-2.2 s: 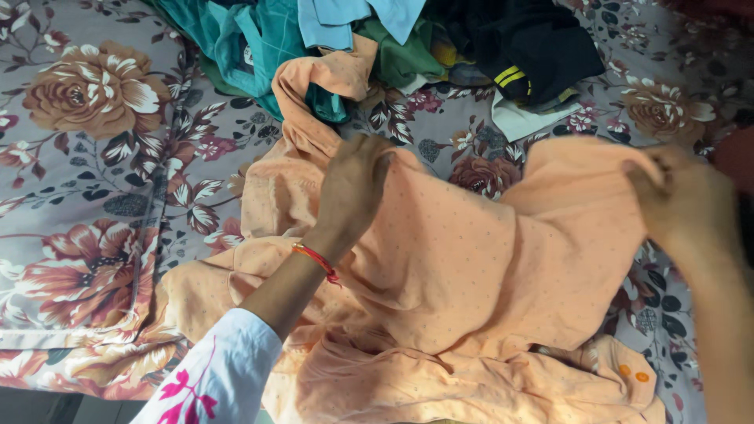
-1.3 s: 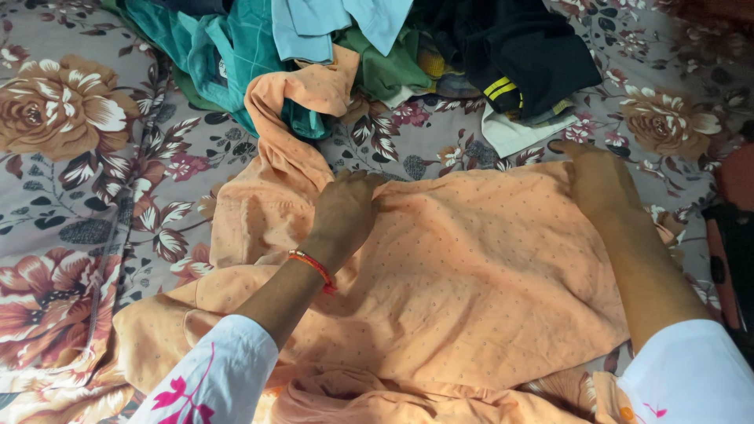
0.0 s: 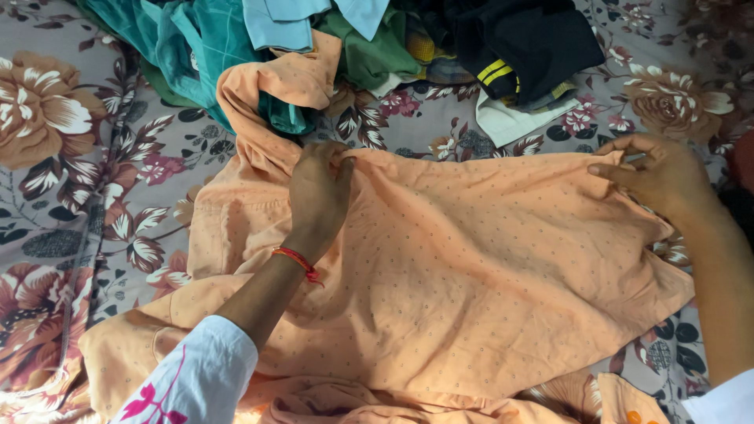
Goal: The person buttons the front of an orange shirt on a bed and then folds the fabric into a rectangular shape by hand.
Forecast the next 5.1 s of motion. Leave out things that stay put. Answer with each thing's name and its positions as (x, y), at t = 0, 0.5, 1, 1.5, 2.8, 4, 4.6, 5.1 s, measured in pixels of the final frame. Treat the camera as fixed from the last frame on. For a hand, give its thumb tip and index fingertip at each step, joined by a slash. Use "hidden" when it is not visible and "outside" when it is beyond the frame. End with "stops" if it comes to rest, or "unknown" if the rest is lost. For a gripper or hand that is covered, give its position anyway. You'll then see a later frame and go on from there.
orange dotted shirt: (395, 271) (390, 229) (397, 202) (389, 219) (355, 244) (353, 240) (364, 245) (376, 240)
left hand: (349, 158)/(345, 149) (365, 90)/(362, 77) (397, 96)/(388, 43) (484, 343)/(489, 314) (412, 238)/(411, 233) (505, 343)/(477, 300) (463, 347)/(476, 318) (512, 405)/(506, 344)
right hand: (593, 174)/(602, 160) (623, 103)/(629, 104) (621, 82)/(638, 73) (549, 289)/(555, 283) (576, 244)/(575, 202) (535, 187)/(531, 198) outside (748, 368)/(725, 352)

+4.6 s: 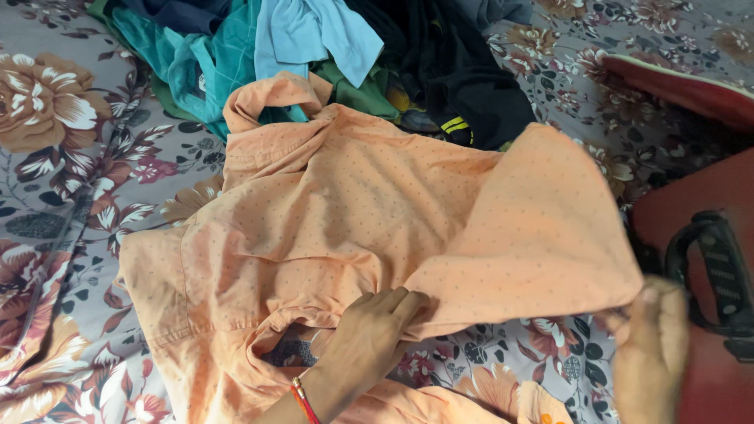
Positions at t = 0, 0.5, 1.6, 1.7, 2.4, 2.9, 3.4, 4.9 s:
left hand: (408, 331)/(420, 305) (444, 383)/(442, 332) (492, 328)/(493, 301) (487, 331)/(485, 308) (481, 351)/(472, 316) (478, 352)/(472, 316) (482, 352)/(473, 320) (476, 351)/(474, 316)
right hand: (652, 296)/(634, 286) (632, 377)/(619, 367) (561, 265)/(558, 260) (554, 265)/(570, 257) (508, 249)/(530, 241) (502, 256)/(523, 249) (560, 274)/(584, 263) (534, 245)/(554, 213)

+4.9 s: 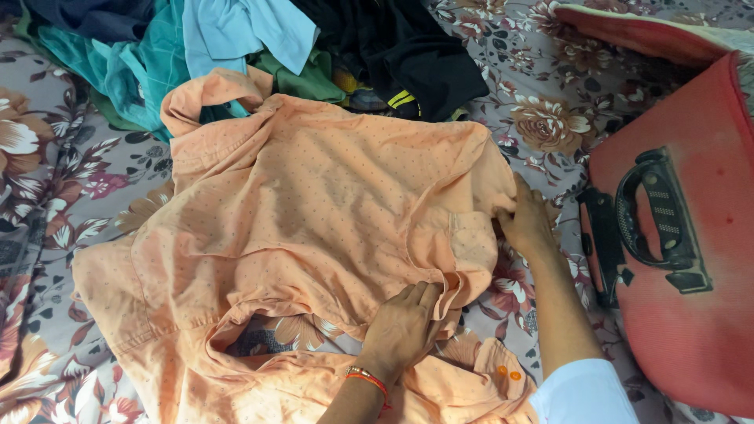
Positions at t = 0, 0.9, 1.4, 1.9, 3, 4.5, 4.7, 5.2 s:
left hand: (443, 321)/(438, 288) (445, 319)/(438, 289) (442, 320)/(436, 289) (439, 317)/(433, 285) (440, 317)/(435, 287) (451, 336)/(457, 308) (450, 336)/(459, 306) (448, 332)/(458, 300)
right hand: (498, 210)/(514, 177) (480, 228)/(504, 208) (478, 234)/(513, 204) (516, 248)/(536, 237) (537, 234)/(540, 240) (536, 234)/(531, 223) (493, 239)/(489, 221) (505, 259)/(517, 230)

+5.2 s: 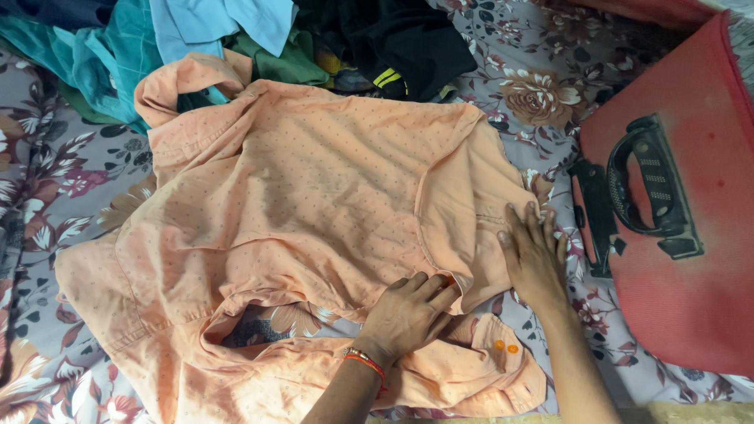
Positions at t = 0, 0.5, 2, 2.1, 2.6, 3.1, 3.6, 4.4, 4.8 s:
orange dotted shirt: (289, 231) (291, 239) (307, 250) (309, 249) (309, 256) (312, 249) (317, 255) (309, 273) (298, 280)
left hand: (449, 315)/(457, 283) (450, 315)/(452, 283) (399, 344)/(405, 314) (399, 352)/(406, 327) (425, 300)/(417, 253) (415, 301)/(402, 257) (398, 314)/(393, 277) (220, 419)/(224, 394) outside/(189, 391)
right hand: (501, 238)/(512, 208) (532, 302)/(531, 295) (548, 307)/(550, 306) (547, 308)/(555, 305) (465, 285)/(457, 261) (505, 248)/(533, 217) (471, 256)/(487, 222) (396, 349)/(391, 335) (340, 370)/(328, 341)

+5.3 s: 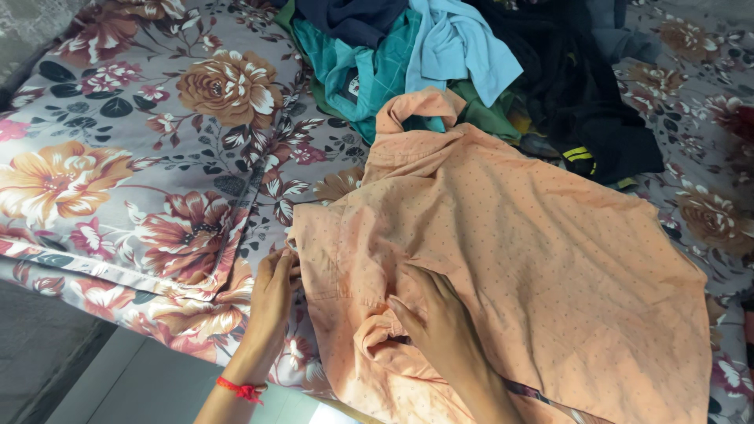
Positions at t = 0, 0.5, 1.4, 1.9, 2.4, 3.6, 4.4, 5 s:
orange dotted shirt: (489, 271) (493, 265) (497, 262) (492, 251) (486, 245) (471, 246) (459, 222) (460, 221)
left hand: (285, 253)/(294, 251) (296, 215)/(297, 213) (302, 188)/(298, 167) (353, 158)/(350, 146) (383, 123)/(374, 117) (306, 173)/(305, 175) (294, 179)/(288, 160) (288, 174)/(256, 140)
right hand: (395, 301)/(407, 266) (368, 303)/(361, 296) (376, 309)/(367, 298) (411, 239)/(405, 232) (432, 139)/(437, 129) (369, 167)/(362, 139) (366, 127)/(367, 120) (417, 197)/(415, 181)

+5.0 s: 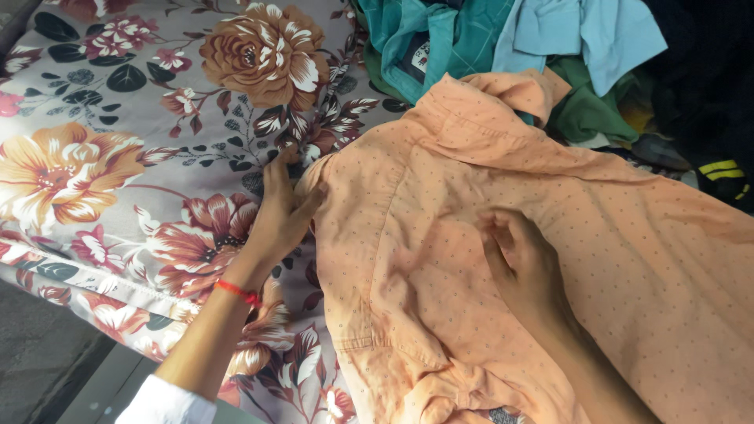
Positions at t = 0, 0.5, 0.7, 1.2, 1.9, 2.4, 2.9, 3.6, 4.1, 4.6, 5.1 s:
orange dotted shirt: (542, 277) (538, 310) (544, 332) (529, 331) (532, 339) (529, 317) (535, 321) (537, 335) (557, 352) (552, 351) (550, 342)
left hand: (325, 188)/(289, 142) (350, 404)/(365, 384) (320, 405)/(335, 379) outside outside/(427, 415) outside outside outside outside outside/(579, 371) outside/(571, 368)
right hand: (487, 237)/(487, 215) (453, 419)/(448, 377) outside/(447, 404) outside outside outside outside outside outside outside/(672, 418) (613, 418)/(654, 380)

